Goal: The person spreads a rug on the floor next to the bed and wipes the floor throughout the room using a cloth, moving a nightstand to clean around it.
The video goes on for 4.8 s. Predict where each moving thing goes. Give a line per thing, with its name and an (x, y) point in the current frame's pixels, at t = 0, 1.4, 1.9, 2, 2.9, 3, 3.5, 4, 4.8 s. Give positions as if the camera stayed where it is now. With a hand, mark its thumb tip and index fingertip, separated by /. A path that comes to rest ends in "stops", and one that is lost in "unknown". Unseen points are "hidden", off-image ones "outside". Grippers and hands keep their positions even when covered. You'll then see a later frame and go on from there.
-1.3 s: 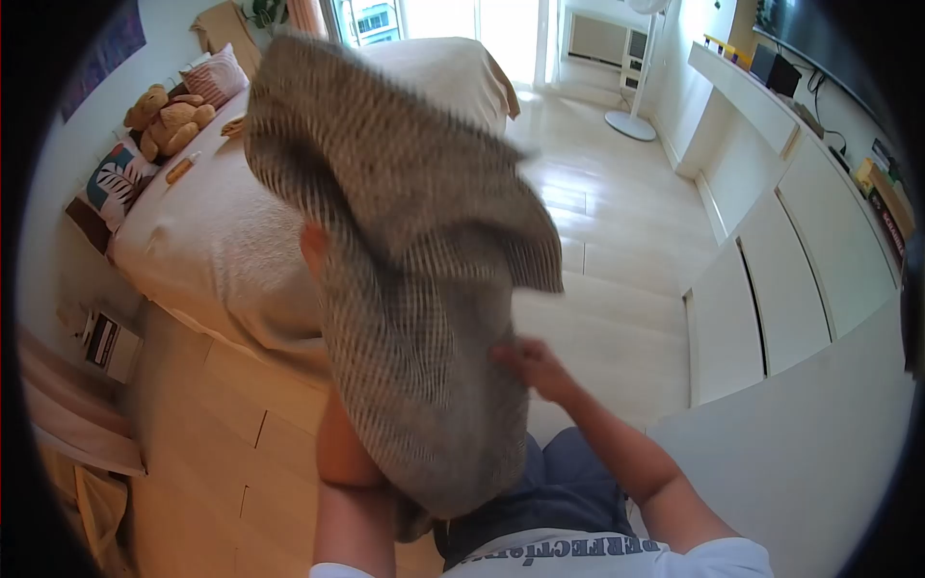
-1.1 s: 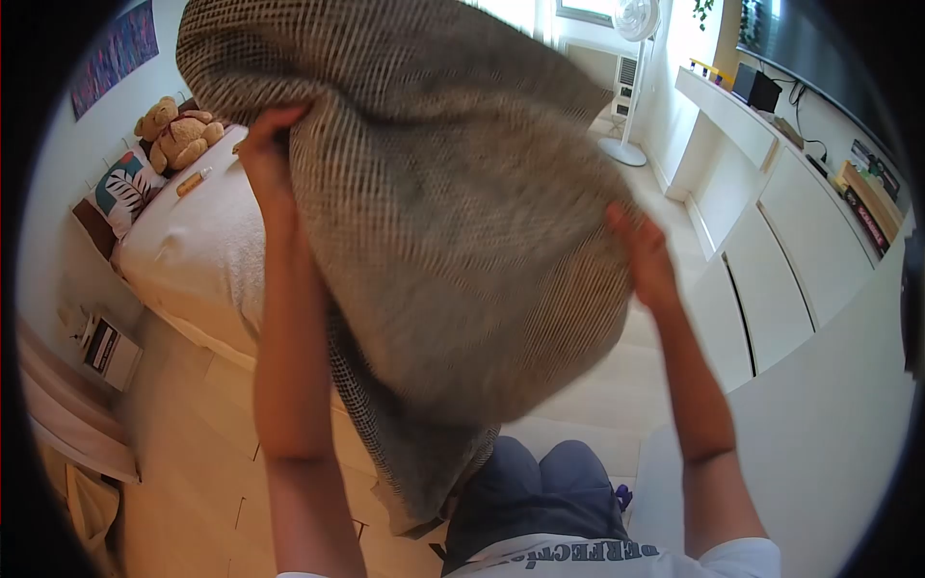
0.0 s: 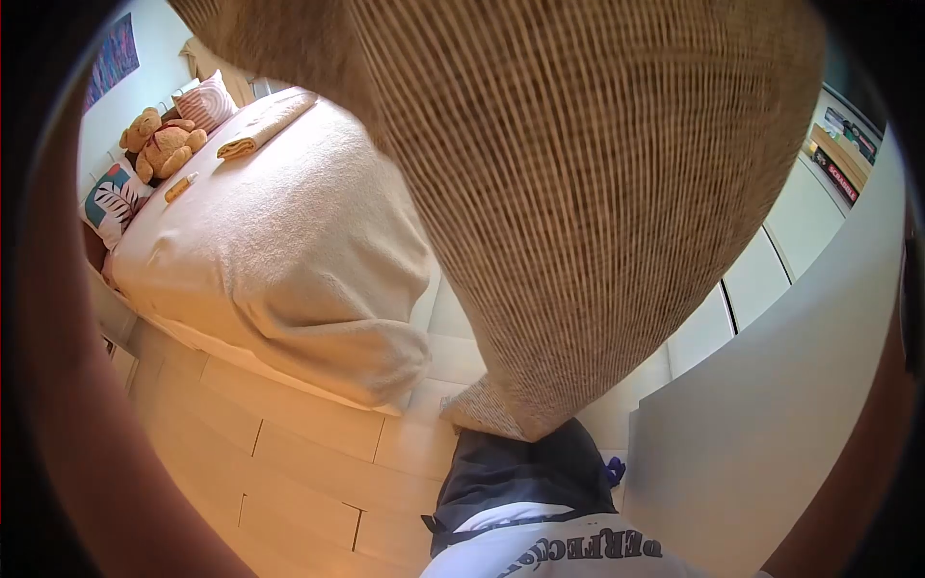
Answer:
gray woven rug: (571, 173) (561, 385) (497, 341) (508, 291) (569, 263) (560, 274) (564, 253) (578, 247) (561, 265)
left hand: outside (503, 408)/(491, 380) (388, 250)/(372, 256) (437, 151)/(422, 153) (478, 307)/(456, 300) (471, 354)/(452, 364) (473, 324)/(472, 323) (442, 309)/(445, 310) (449, 347)/(450, 349)
right hand: (742, 23)/(744, 19) (508, 404)/(508, 379) (617, 350)/(604, 327) (614, 342)/(608, 326) (642, 348)/(658, 338) (642, 353)/(661, 346) (644, 336)/(646, 333) (676, 301)/(669, 304) (613, 386)/(617, 409)

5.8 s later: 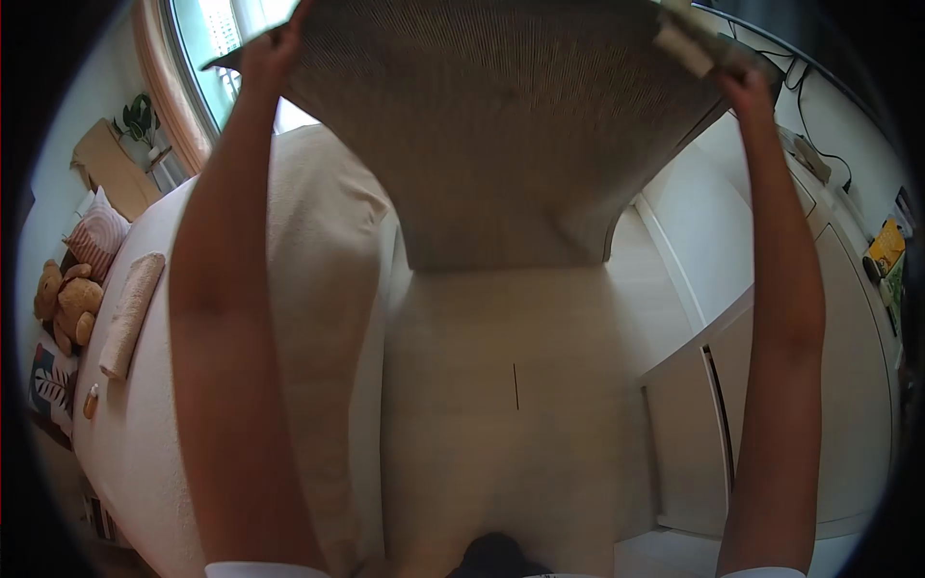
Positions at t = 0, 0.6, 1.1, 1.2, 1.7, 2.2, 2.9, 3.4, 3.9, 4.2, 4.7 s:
gray woven rug: (506, 123) (532, 311) (505, 377) (502, 384) (494, 419) (498, 409) (515, 434) (512, 419) (491, 381) stops
left hand: (252, 21)/outside (306, 386)/(312, 366) (407, 513)/(411, 506) (410, 523)/(416, 518) (415, 547)/(419, 543) (413, 546)/(408, 544) (411, 551)/(414, 553) (415, 553)/(415, 556) (431, 531)/(420, 536) (470, 470)/(445, 434) (471, 471)/(445, 438)
right hand: (728, 50)/(720, 43) (732, 332)/(728, 317) (617, 467)/(621, 454) (609, 482)/(619, 469) (612, 514)/(633, 507) (610, 520)/(635, 518) (607, 523)/(614, 528) (611, 525)/(617, 528) (596, 523)/(602, 534) (553, 391)/(562, 377) (550, 360)/(566, 348)

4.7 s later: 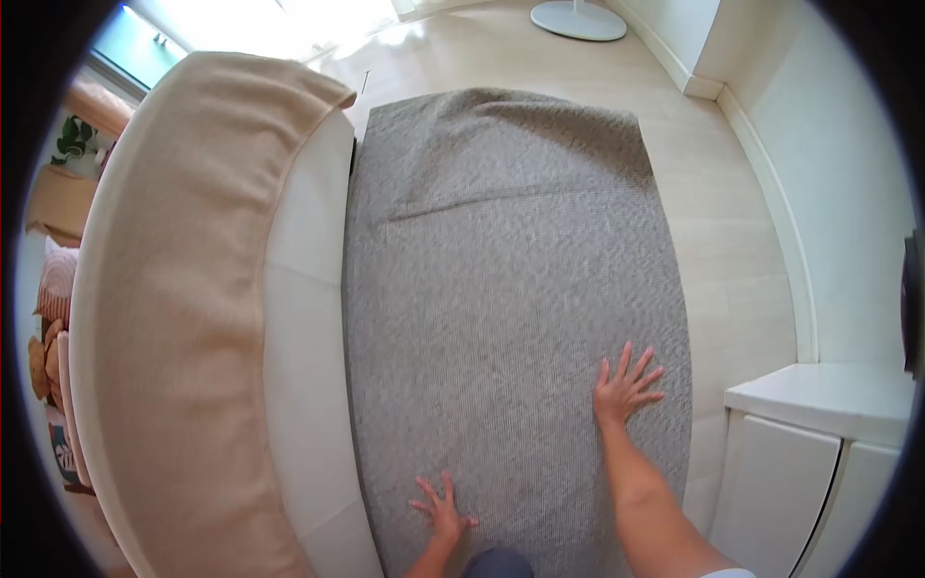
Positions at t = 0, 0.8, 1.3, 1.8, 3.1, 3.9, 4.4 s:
gray woven rug: (513, 332) (513, 332) (489, 208) (475, 182) (466, 321) stops
left hand: (479, 523)/(444, 476) (447, 210)/(412, 216) (447, 212)/(411, 213) (449, 214)/(412, 213) (450, 204)/(415, 208) (626, 232)/(609, 204) (623, 235)/(607, 205)
right hand: (605, 365)/(632, 347) (610, 364)/(629, 350) (558, 91)/(562, 88) (474, 78)/(464, 67) (609, 387)/(624, 368) (687, 204)/(702, 197) (653, 145)/(658, 135)

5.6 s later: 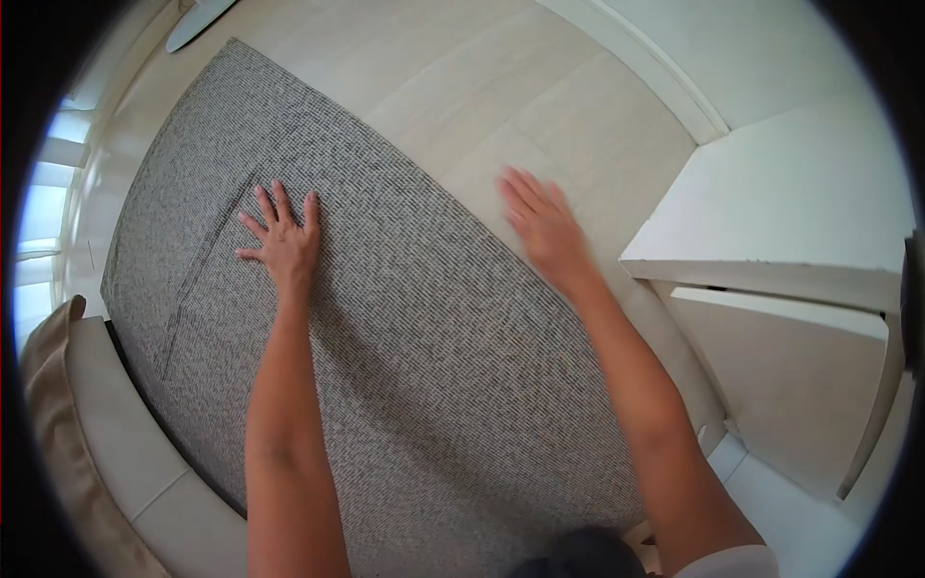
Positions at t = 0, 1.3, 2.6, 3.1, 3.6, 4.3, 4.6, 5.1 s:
gray woven rug: (361, 332) (361, 332) (371, 424) (418, 429) (382, 418) (427, 418) stops
purple cloth: hidden (698, 536) (629, 526) (699, 432) (645, 508) (676, 507) (673, 508) outside
left hand: (315, 198)/(275, 183) (521, 519)/(498, 508) outside (638, 567)/(645, 560) (597, 562)/(588, 551) outside/(557, 553) (552, 572)/(544, 549) outside
right hand: (511, 214)/(506, 183) (698, 434)/(706, 420) (618, 545)/(620, 536) (697, 432)/(717, 417) (628, 529)/(638, 517) (672, 521)/(684, 509) (668, 521)/(683, 510) outside

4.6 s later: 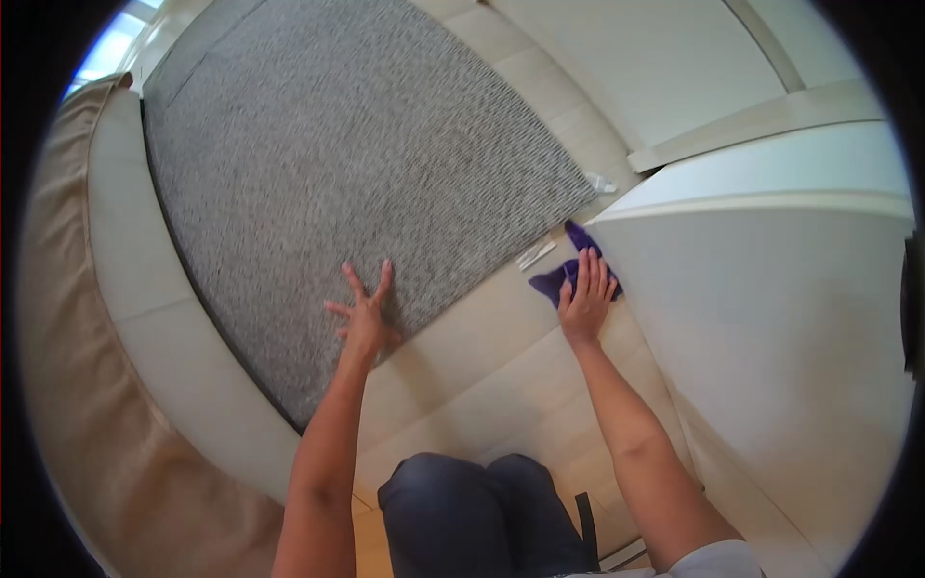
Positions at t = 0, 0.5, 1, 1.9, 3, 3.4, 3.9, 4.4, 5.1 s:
purple cloth: (578, 273) (411, 403) (594, 304) (502, 393) (416, 409) (648, 408) (488, 346) (654, 448) (554, 358)
left hand: (397, 340)/(386, 275) (372, 447)/(345, 419) (399, 496)/(360, 454) (383, 519)/(364, 494) (415, 478)/(390, 459) (444, 455)/(430, 434) (443, 456)/(433, 440) (442, 457)/(435, 443) (409, 498)/(410, 496)
right hand: (567, 283)/(584, 251) (411, 420)/(402, 397) (577, 315)/(604, 299) (494, 409)/(492, 395) (416, 427)/(398, 412) (637, 410)/(659, 407) (449, 357)/(456, 332) (647, 439)/(666, 441) (516, 365)/(543, 354)

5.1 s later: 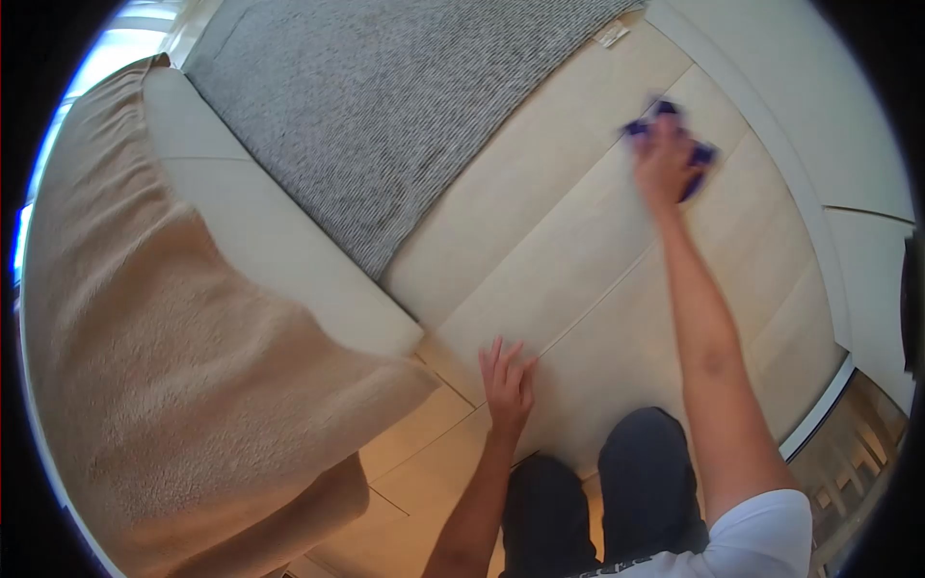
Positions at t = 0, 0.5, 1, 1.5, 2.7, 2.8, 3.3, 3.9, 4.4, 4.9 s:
purple cloth: (669, 146) (531, 394) (472, 405) (694, 383) (805, 314) (771, 230) (820, 370) (817, 383) (685, 503) (726, 478)
left hand: (528, 366)/(529, 363) (443, 433)/(421, 423) (442, 442)/(422, 423) (451, 440)/(428, 425) (662, 417)/(664, 386) (660, 418)/(665, 387) unknown
right hand: (632, 145)/(657, 124) (541, 417)/(515, 399) (474, 428)/(453, 408) (679, 376)/(698, 361) (796, 293)/(812, 287) (755, 231)/(771, 211) (819, 354)/(829, 354) (819, 365)/(826, 373) (665, 501)/(690, 498) (709, 477)/(727, 472)

